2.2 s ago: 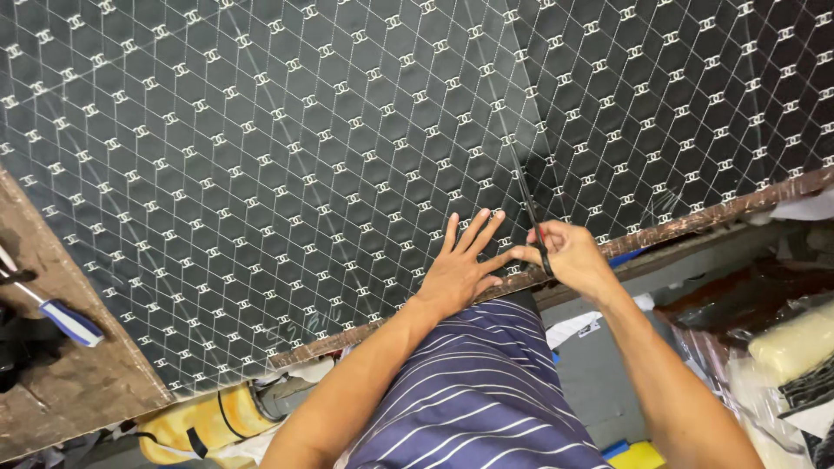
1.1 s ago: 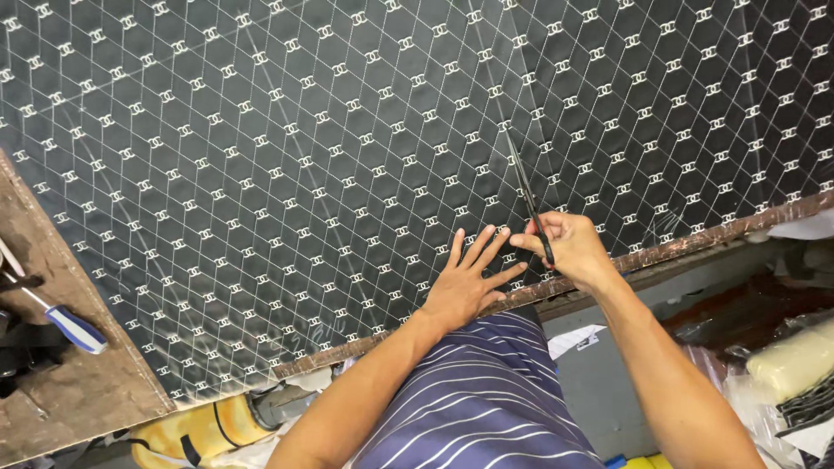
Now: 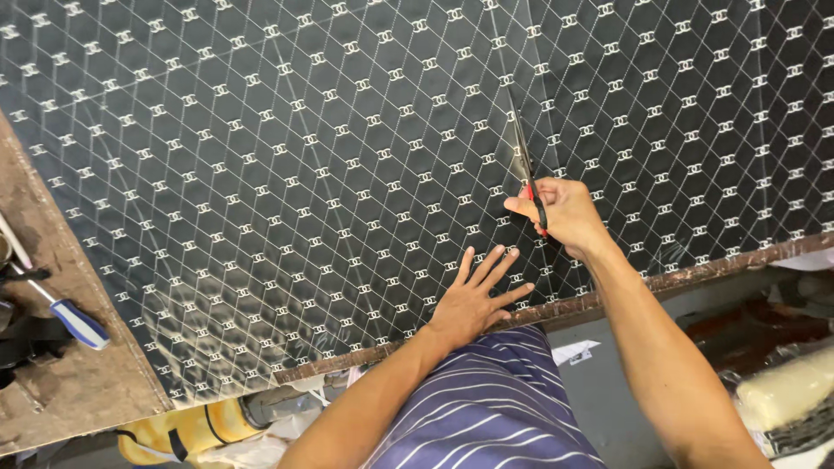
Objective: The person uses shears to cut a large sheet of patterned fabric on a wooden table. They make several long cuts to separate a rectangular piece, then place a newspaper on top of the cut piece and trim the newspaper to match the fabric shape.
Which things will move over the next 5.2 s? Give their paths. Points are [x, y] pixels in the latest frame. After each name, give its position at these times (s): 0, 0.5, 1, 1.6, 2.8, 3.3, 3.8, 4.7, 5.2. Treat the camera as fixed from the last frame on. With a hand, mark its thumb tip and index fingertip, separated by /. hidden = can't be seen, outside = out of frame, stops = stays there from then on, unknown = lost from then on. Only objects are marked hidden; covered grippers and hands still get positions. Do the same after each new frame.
black shears with red-trimmed handles: [528, 169] [528, 169] [525, 143] [518, 129] [501, 64] [504, 67] [461, 363] [405, 388] [399, 371]
left hand: [510, 320]/[534, 285] [510, 319]/[534, 285] [534, 306]/[558, 267] [533, 319]/[559, 285] [531, 317]/[556, 284] [532, 305]/[550, 277] [370, 319]/[361, 281] [371, 347]/[357, 289] [372, 346]/[346, 283]
right hand: [508, 203]/[521, 204] [508, 206]/[520, 207] [503, 182]/[516, 183] [499, 168]/[512, 168] [481, 101]/[496, 105] [483, 96]/[497, 104] [466, 407]/[480, 394] [384, 420]/[398, 409] [381, 407]/[396, 398]

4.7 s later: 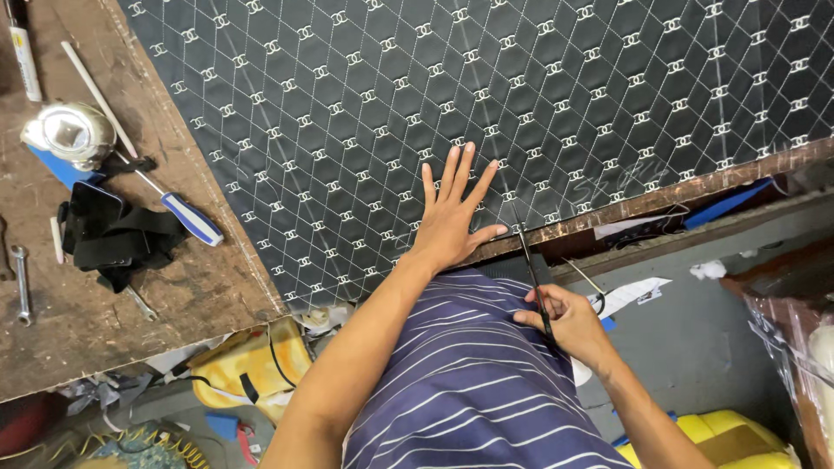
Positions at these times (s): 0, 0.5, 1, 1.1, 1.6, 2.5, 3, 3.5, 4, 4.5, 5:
black shears with red-trimmed handles: [536, 284] [529, 265] [525, 246] [523, 236] [515, 212] [511, 190] [504, 168] [497, 136] [485, 95] [481, 81] [471, 43]
left hand: [506, 233]/[496, 162] [505, 233]/[482, 156] [504, 233]/[475, 155] [505, 233]/[474, 154] [503, 233]/[477, 156] [498, 235]/[480, 160] [504, 234]/[481, 160] [505, 232]/[482, 163] [505, 233]/[518, 183] stops
right hand: [516, 317]/[528, 307] [513, 304]/[526, 295] [506, 282]/[518, 275] [504, 272]/[516, 265] [496, 252]/[510, 249] [492, 226]/[504, 223] [486, 210]/[497, 208] [480, 175]/[492, 174] [466, 138]/[477, 139] [461, 124]/[475, 127] [452, 91]/[467, 93]

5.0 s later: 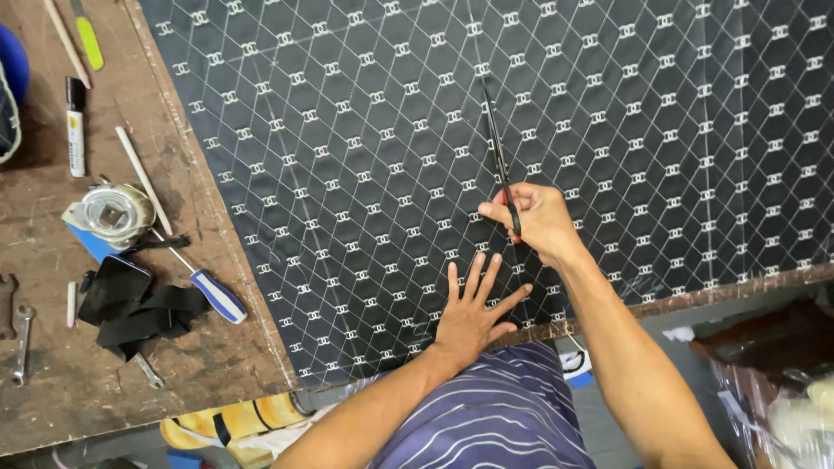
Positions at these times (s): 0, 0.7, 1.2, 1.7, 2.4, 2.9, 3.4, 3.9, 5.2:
black shears with red-trimmed handles: [502, 169] [495, 128] [490, 104] [488, 86] [436, 383] [476, 410] [504, 368] [476, 336] [441, 339]
left hand: [517, 330]/[532, 285] [517, 331]/[532, 285] [517, 329]/[532, 286] [519, 328]/[534, 282] [342, 362]/[324, 308] [339, 375]/[323, 312] [384, 386]/[377, 388] [393, 371]/[379, 380] [390, 370]/[378, 378]
right hand: [481, 208]/[493, 209] [472, 164]/[486, 167] [467, 141]/[481, 143] [467, 122]/[482, 126] [437, 431]/[448, 415] [460, 455]/[469, 440] [518, 413]/[511, 371] [504, 373]/[499, 340] [468, 373]/[469, 343]

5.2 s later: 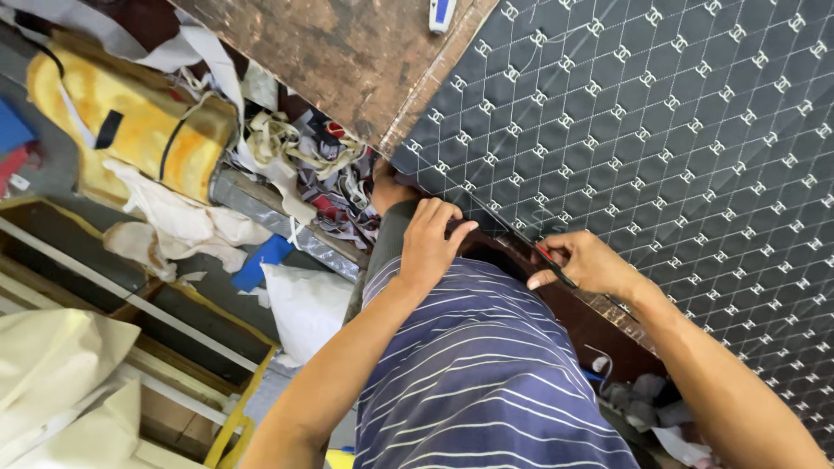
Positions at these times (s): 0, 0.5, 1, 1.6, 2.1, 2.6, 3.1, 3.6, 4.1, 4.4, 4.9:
black shears with red-trimmed handles: [524, 242] [483, 259] [422, 264] [411, 254] [407, 255] [407, 256] [408, 255] [426, 231] [444, 207] [455, 193] [480, 164]
left hand: [475, 224]/[457, 220] [448, 178]/[456, 166] [434, 181]/[451, 164] [428, 181]/[449, 165] [426, 181]/[448, 165] [425, 182]/[448, 165] [425, 181]/[447, 165] [424, 182]/[444, 164] stops
right hand: [530, 286]/[538, 266] [468, 307]/[486, 298] [389, 281]/[407, 288] [374, 271]/[382, 267] [367, 264]/[380, 265] [367, 263]/[382, 268] [368, 262]/[381, 268] [382, 243]/[395, 251] [399, 219]/[411, 228] [413, 205]/[425, 210] [436, 177]/[446, 184]

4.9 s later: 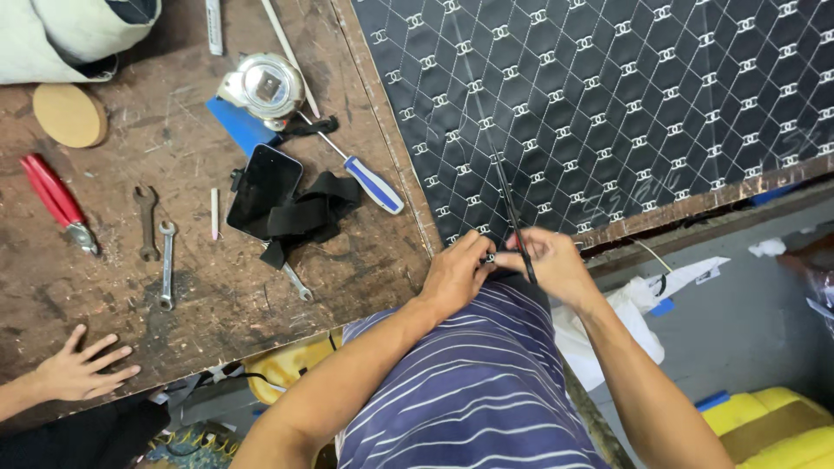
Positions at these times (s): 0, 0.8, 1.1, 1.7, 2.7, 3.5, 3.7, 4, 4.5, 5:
black shears with red-trimmed handles: [513, 218] [508, 197] [501, 175] [487, 132] [466, 56] outside outside outside outside outside
left hand: [493, 269]/[490, 251] [492, 268]/[489, 249] [492, 269]/[491, 252] [489, 267]/[490, 251] [487, 268]/[492, 254] [485, 268]/[494, 257] [486, 268]/[494, 258] [488, 267]/[494, 258] [495, 256]/[495, 250] [488, 212]/[476, 208]
right hand: [499, 261]/[509, 253] [491, 241]/[503, 234] [483, 217]/[495, 212] [471, 179]/[483, 178] [448, 102]/[463, 104] [426, 26]/[443, 33] [425, 23]/[443, 28] [424, 22]/[441, 28] [507, 47]/[516, 48] outside

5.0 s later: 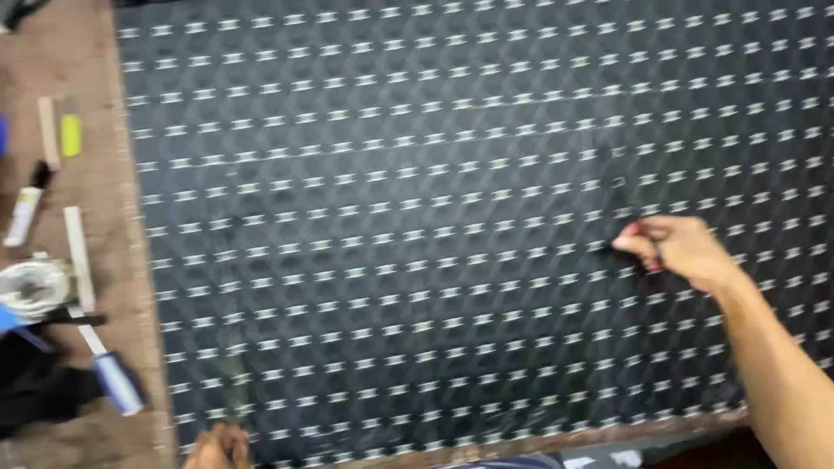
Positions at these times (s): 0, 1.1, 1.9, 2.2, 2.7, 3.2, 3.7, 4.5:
black shears with red-trimmed handles: [639, 216] [670, 149] [642, 145] [644, 145] [646, 144] [617, 142] [596, 141] [531, 140]
left hand: [244, 418]/[236, 411] [587, 225]/[594, 187] [593, 226]/[598, 191] [595, 226]/[599, 191] unknown
right hand: [626, 240]/[624, 239] [698, 177]/[670, 164] [692, 169]/[663, 159] [689, 168]/[663, 159] [688, 170]/[667, 159] [658, 170]/[649, 154] [627, 168]/[616, 154] [559, 168]/[558, 151]

